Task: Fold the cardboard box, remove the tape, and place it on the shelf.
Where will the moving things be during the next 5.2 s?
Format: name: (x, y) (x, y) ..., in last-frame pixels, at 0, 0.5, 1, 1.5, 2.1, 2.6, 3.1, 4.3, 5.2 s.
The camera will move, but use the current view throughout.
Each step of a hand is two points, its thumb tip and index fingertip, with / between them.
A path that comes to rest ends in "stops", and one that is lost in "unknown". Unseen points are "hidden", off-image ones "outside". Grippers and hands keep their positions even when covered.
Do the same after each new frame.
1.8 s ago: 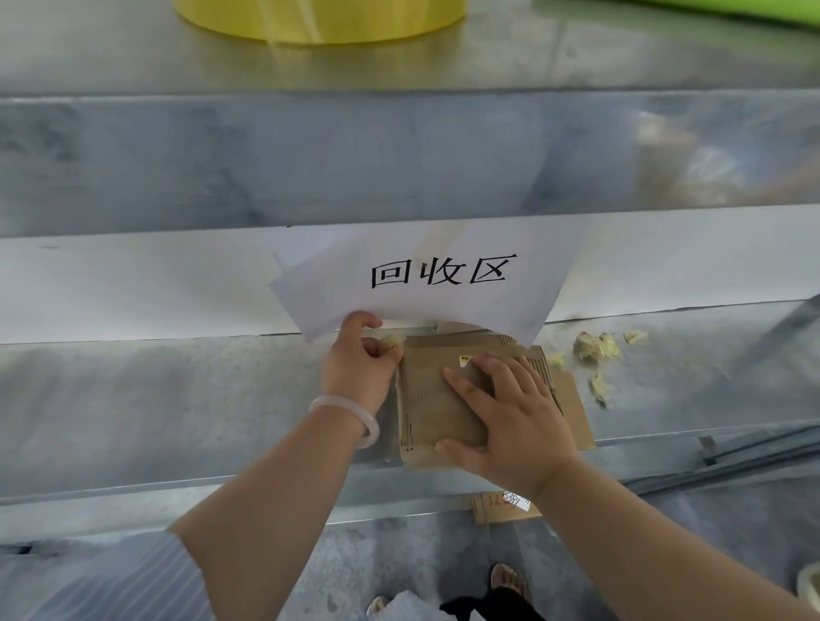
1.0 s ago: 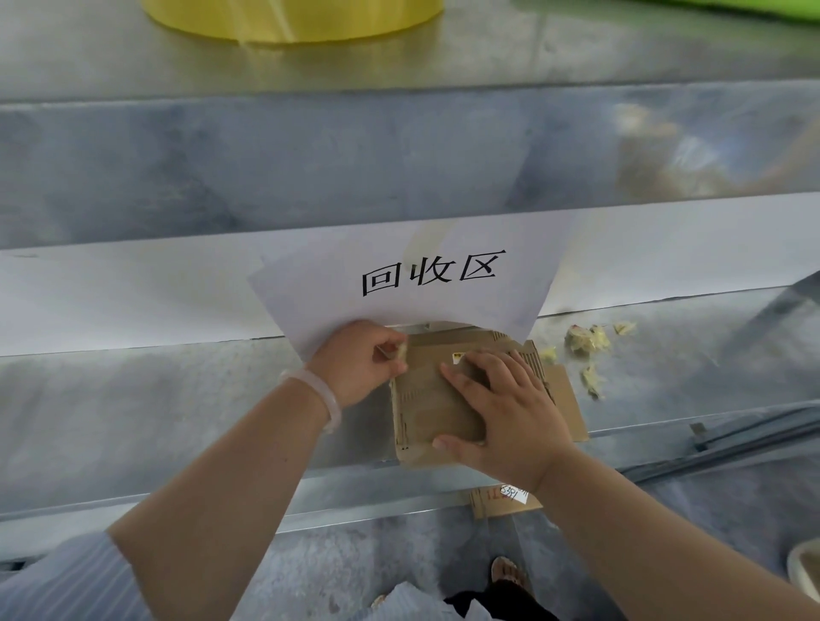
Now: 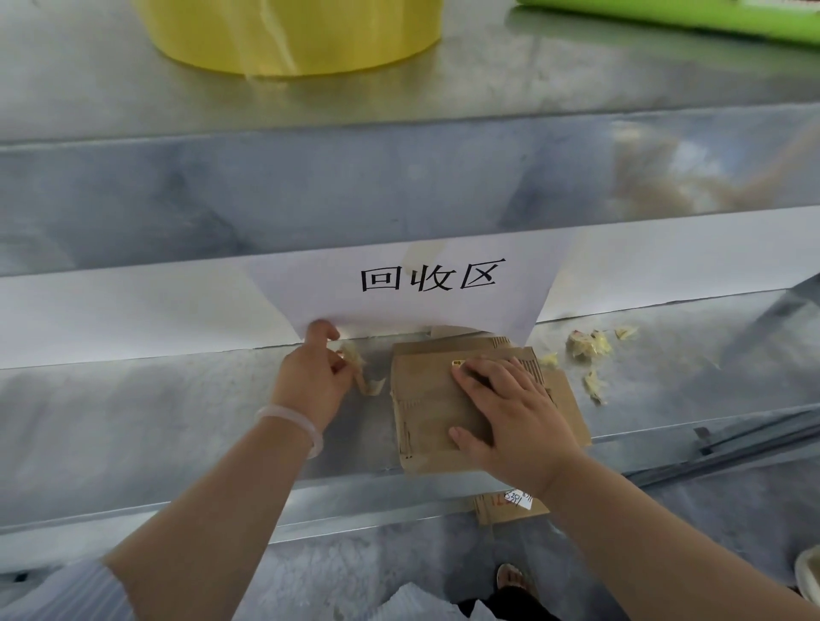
small brown cardboard box: (466, 407) (474, 408) (486, 417) (482, 421) (474, 408) (472, 402) (494, 411) (514, 409) (494, 451)
left hand: (352, 362)/(341, 343) (389, 383)/(386, 368) (402, 400)/(418, 421) (425, 430)/(412, 420) (447, 426)/(405, 339) (439, 406)/(404, 336) (371, 375)/(393, 369) (439, 407)/(443, 370) (464, 478)/(454, 410)
right hand: (450, 426)/(455, 363) (505, 406)/(532, 352) (574, 405)/(558, 414) (558, 410)/(545, 398) (512, 443)/(523, 345) (507, 405)/(529, 348) (603, 424)/(573, 393) (578, 404)/(576, 399) (569, 441)/(599, 397)

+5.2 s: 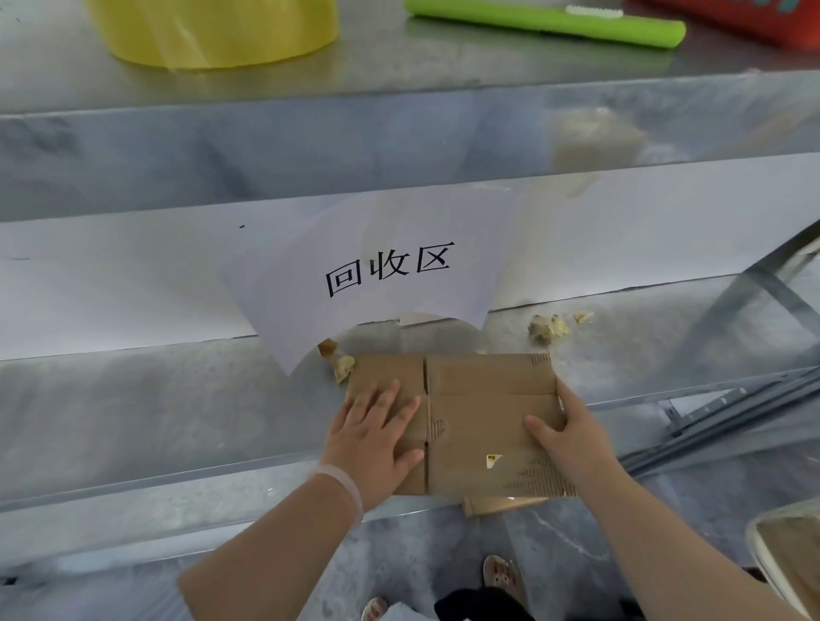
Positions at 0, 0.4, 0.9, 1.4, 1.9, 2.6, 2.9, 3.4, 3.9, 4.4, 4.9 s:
small brown cardboard box: (455, 425) (450, 425) (448, 443) (448, 444) (446, 442) (441, 443) (439, 441) (437, 441) (434, 441) (422, 453) (309, 516)
crumpled strip of yellowish tape: (337, 361) (337, 361) (305, 361) (292, 362) (306, 374) (262, 367) (246, 387) (248, 375) stops
left hand: (422, 446)/(417, 388) (417, 440)/(408, 387) (349, 388)/(339, 354) (337, 399)/(348, 363) (311, 372)/(312, 365) (316, 402)/(334, 366) (312, 408)/(320, 368) (305, 410)/(322, 370) (312, 415)/(317, 394) (363, 457)/(336, 410) (255, 566)/(179, 511)
right hand: (525, 414)/(554, 374) (496, 426)/(529, 375) (501, 447)/(533, 393) (502, 449)/(537, 395) (500, 448)/(533, 393) (495, 448)/(529, 392) (492, 447)/(527, 392) (489, 446)/(524, 391) (485, 446)/(521, 390) (475, 448)/(506, 390) (375, 498)/(393, 407)

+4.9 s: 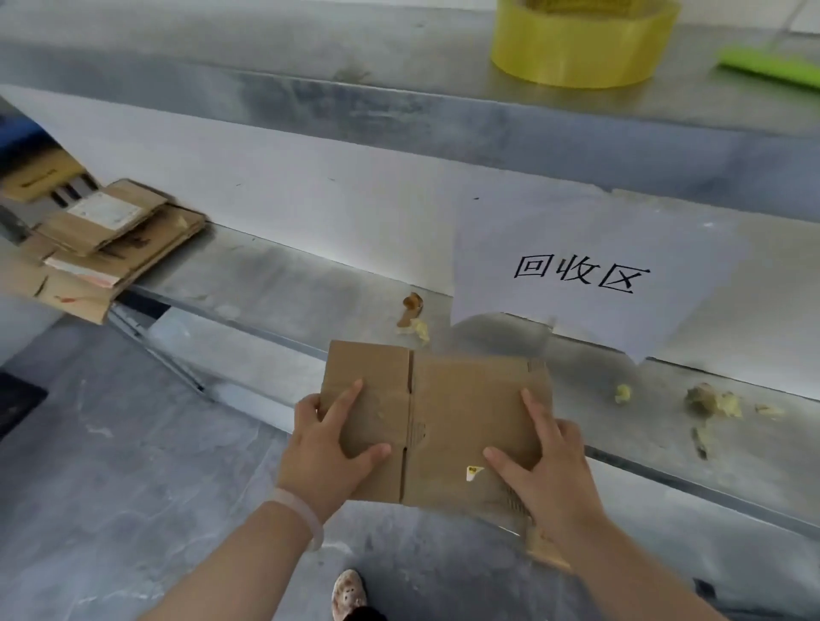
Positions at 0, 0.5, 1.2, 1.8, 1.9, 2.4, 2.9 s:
small brown cardboard box: (433, 430) (154, 353) (63, 235) (93, 218) stops
left hand: (387, 440)/(356, 378) (103, 371)/(59, 321) (26, 238)/(8, 208) (67, 218)/(75, 199) (73, 220)/(89, 202) (77, 221)/(113, 211) (89, 224)/(111, 207)
right hand: (486, 446)/(527, 388) (209, 361)/(254, 296) (108, 242)/(146, 205) (106, 233)/(147, 212) (97, 232)/(135, 211) (82, 234)/(119, 215) (89, 234)/(124, 216)

